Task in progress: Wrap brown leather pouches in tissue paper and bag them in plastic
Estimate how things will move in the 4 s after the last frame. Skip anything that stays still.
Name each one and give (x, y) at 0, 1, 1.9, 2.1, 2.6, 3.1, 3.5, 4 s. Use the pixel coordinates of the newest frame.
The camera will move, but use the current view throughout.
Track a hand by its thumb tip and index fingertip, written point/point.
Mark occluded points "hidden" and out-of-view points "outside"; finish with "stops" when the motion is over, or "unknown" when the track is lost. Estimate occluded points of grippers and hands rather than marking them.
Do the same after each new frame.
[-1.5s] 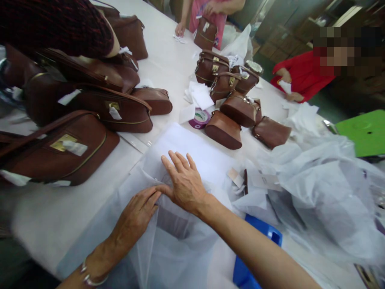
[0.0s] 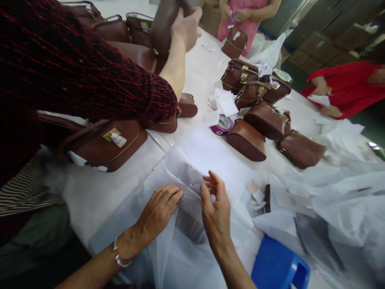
brown pouch in translucent white wrapping: (191, 205) (191, 210) (189, 200) (189, 200) (186, 196) (185, 194) (187, 194) (193, 201)
left hand: (175, 201)/(184, 193) (173, 225)/(179, 219) (144, 216)/(136, 217) (159, 206)/(149, 206) (160, 201)/(155, 198) (163, 186)/(162, 177) (170, 187)/(168, 184) (158, 174)/(155, 174)
right hand: (204, 183)/(209, 172) (180, 177)/(187, 161) (250, 257)/(250, 238) (250, 277)/(242, 262) (217, 255)/(201, 233) (215, 237)/(211, 226) (213, 226)/(208, 212) (232, 228)/(231, 227)

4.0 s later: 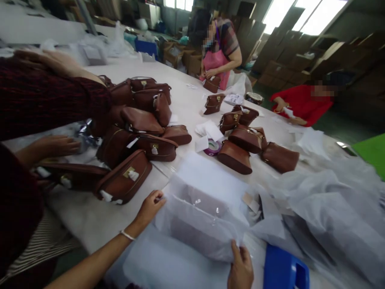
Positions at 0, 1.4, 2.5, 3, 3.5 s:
brown pouch in translucent white wrapping: (199, 221) (200, 219) (198, 204) (198, 206) (193, 217)
left hand: (166, 199)/(164, 199) (186, 220)/(193, 212) unknown
right hand: (235, 240)/(236, 241) (246, 239)/(247, 231) (199, 212)/(214, 199) (206, 203)/(220, 189) (207, 195)/(213, 184)

